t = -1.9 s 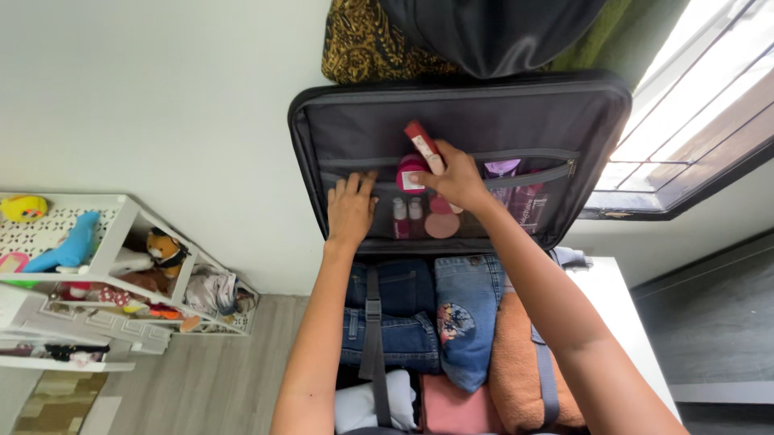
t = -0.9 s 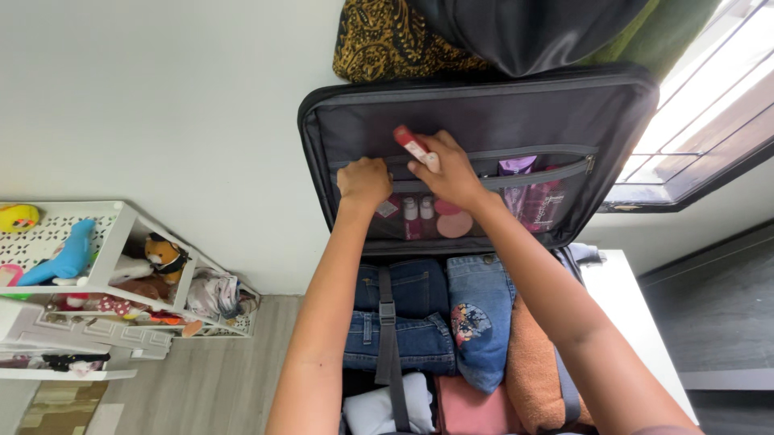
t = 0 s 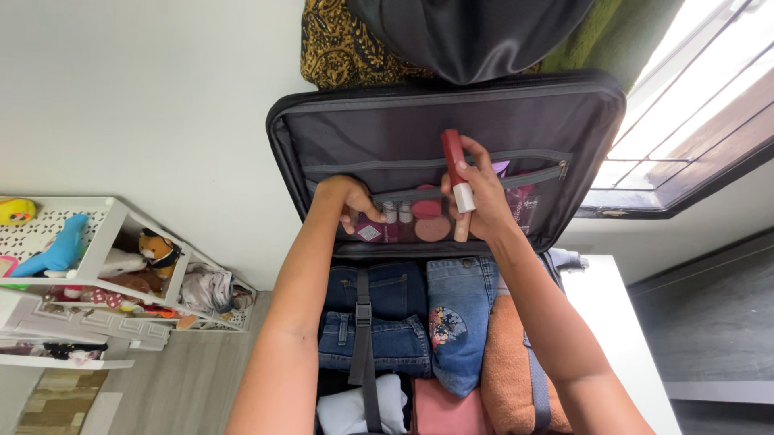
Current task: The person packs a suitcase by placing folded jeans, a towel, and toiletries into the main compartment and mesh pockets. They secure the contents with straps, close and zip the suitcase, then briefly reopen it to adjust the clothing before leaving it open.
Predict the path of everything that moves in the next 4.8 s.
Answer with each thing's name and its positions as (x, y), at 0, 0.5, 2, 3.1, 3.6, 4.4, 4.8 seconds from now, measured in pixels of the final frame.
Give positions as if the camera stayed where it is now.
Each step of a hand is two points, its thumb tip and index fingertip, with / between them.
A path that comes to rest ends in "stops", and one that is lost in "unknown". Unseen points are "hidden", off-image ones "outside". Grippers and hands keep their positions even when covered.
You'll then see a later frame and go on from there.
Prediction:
red lip gloss tube with white cap: (457, 170) (395, 149) (360, 204) (360, 219) stops
beige cosmetic tube: (462, 221) (416, 141) (373, 177) (356, 164) (344, 215) (352, 221) (352, 221)
left hand: (385, 224)/(362, 216) (359, 222)/(374, 207) (357, 260)/(353, 233) (342, 191)/(343, 186) (332, 186)/(338, 181) (485, 189)/(488, 161) (559, 186)/(546, 174)
right hand: (461, 160)/(458, 140) (388, 153)/(401, 123) (367, 189)/(367, 184) (353, 159)/(362, 140) (345, 181)/(354, 187) (588, 179)/(602, 172) (570, 167)/(593, 158)

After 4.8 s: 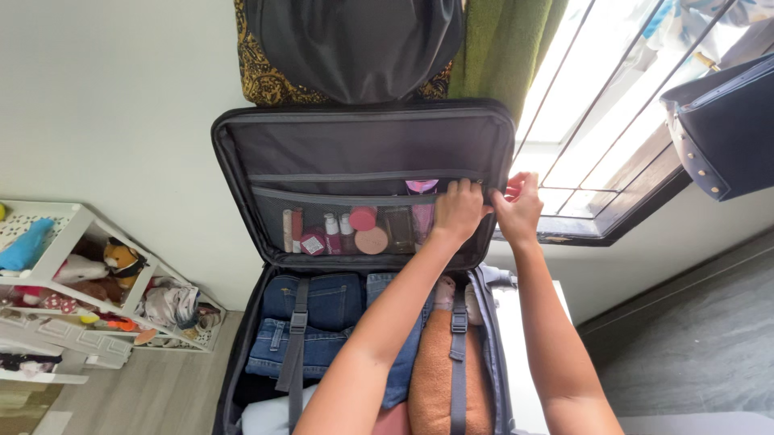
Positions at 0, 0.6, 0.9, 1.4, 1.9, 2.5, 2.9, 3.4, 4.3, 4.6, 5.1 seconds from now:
black suitcase: (369, 268) (376, 265) (372, 267) (381, 273) (376, 283) (376, 283) (376, 283) (382, 281) (404, 285) (424, 280) (428, 278)
left hand: (484, 206)/(473, 194) (476, 185)/(471, 185) (422, 192)/(418, 191) (252, 197)/(246, 205) (249, 198)/(234, 208) (327, 361)/(314, 308) (334, 329)/(321, 295) (268, 332)/(247, 299) (275, 326)/(278, 317) (295, 321)/(296, 315) (305, 287)/(303, 272)
right hand: (493, 188)/(513, 180) (489, 181)/(506, 170) (493, 178)/(506, 171) (498, 179)/(513, 172) (517, 224)/(541, 221) (436, 367)/(454, 333) (420, 306)/(437, 301) (499, 329)/(523, 313) (544, 349)/(535, 328) (558, 356)/(548, 332) (564, 300)/(555, 299)

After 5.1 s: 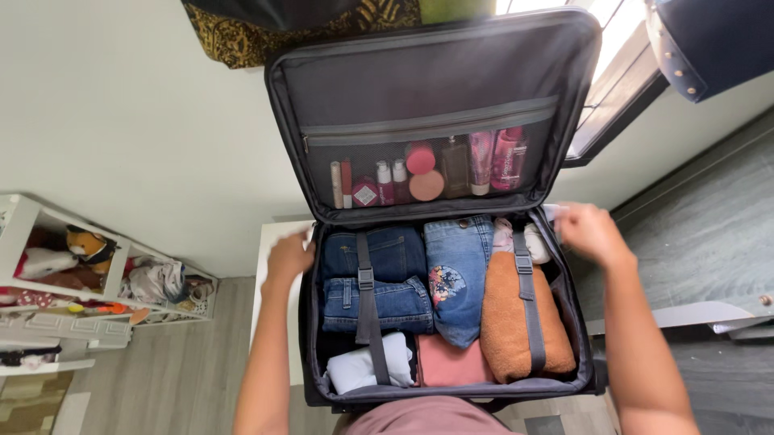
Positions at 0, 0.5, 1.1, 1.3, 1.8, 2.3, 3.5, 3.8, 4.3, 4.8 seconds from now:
black suitcase: (433, 220) (422, 206) (421, 206) (426, 206) (464, 274) (464, 289) (469, 274) (464, 262) (463, 261) (456, 263)
left hand: (313, 244)/(308, 231) (303, 130)/(267, 90) (290, 135)/(262, 99) (265, 141)/(263, 116) (308, 289)/(310, 250) (345, 335)/(331, 298) (342, 332)/(346, 322) (339, 237)/(349, 226) (336, 207)/(349, 197) (338, 205)/(341, 198)
right hand: (566, 218)/(557, 219) (543, 105)/(555, 66) (541, 121)/(554, 74) (572, 116)/(575, 89) (648, 258)/(626, 242) (599, 313)/(602, 291) (420, 254)/(420, 224) (374, 200)/(369, 175) (354, 196)/(352, 194) (349, 193)/(349, 192)

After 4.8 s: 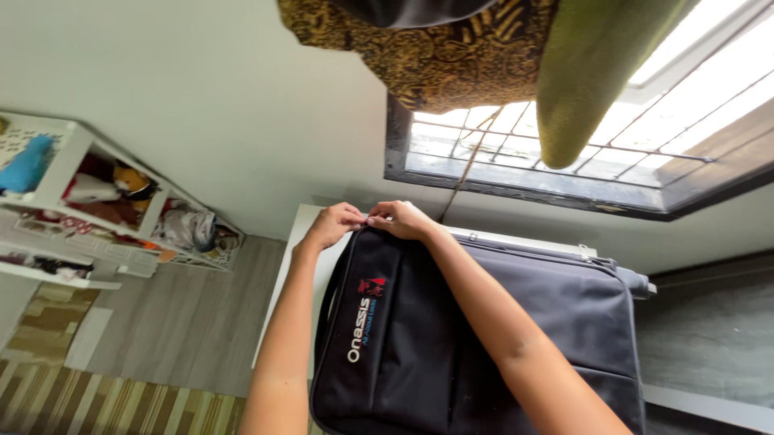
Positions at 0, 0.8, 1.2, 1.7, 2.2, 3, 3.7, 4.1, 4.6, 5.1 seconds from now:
black suitcase: (478, 332) (484, 355) (478, 358) (471, 356) (477, 347) (477, 346) (489, 362) (484, 369) (494, 375) (488, 364)
left hand: (358, 227)/(362, 220) (351, 243)/(352, 242) (405, 235)/(404, 237) (583, 270)/(576, 261) (572, 261)/(568, 256) (615, 308)/(614, 287) (634, 308)/(622, 295) (636, 309)/(627, 300) (634, 307)/(628, 304) (641, 307)/(623, 299)
right hand: (371, 222)/(373, 218) (365, 268)/(359, 247) (557, 235)/(534, 238) (605, 266)/(599, 260) (616, 272)/(612, 264) (602, 260)/(598, 251) (634, 322)/(637, 314) (641, 338)/(642, 329) (658, 331)/(651, 321) (633, 337)/(632, 328)

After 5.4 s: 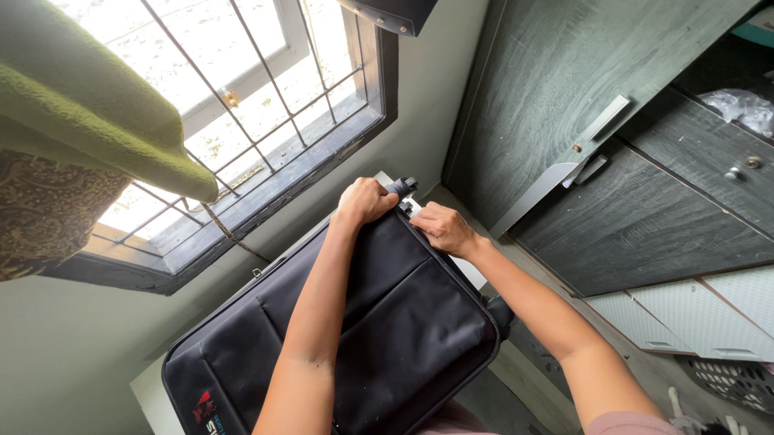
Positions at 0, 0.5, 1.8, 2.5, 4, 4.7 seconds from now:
black suitcase: (339, 332) (338, 342) (334, 343) (339, 319) (312, 353) (341, 322)
left hand: (393, 197)/(387, 199) (396, 190)/(386, 196) (199, 343)/(202, 328) (200, 309)/(202, 296) (452, 375)/(439, 333) (489, 325)/(492, 296)
right hand: (419, 226)/(413, 223) (508, 319)/(505, 315) (339, 325)/(338, 304) (198, 325)/(194, 302) (491, 299)/(484, 292) (498, 311)/(501, 306)

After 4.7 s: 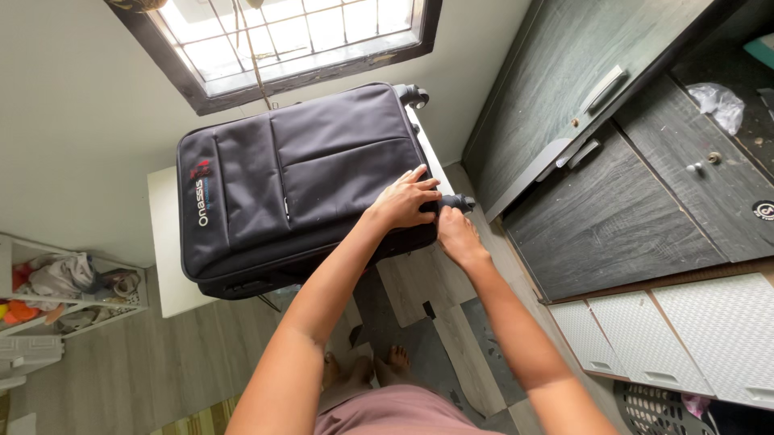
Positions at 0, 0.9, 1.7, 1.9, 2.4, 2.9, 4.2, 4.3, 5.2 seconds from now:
black suitcase: (312, 190) (308, 189) (305, 183) (284, 195) (257, 177) (252, 181) (279, 193) (281, 197) (318, 206)
left hand: (431, 218)/(439, 197) (431, 215)/(444, 192) (312, 222)/(312, 222) (285, 240)/(288, 235) (231, 283)/(213, 285) (206, 289)/(202, 289) (183, 166)/(174, 163) (183, 165)/(173, 163) (197, 230)/(209, 236)
right hand: (442, 218)/(445, 217) (407, 243)/(408, 239) (274, 291)/(278, 287) (219, 321)/(239, 316) (219, 278)/(208, 261) (237, 271)/(228, 250) (255, 291)/(252, 283) (256, 292)/(252, 285) (419, 150)/(406, 174)

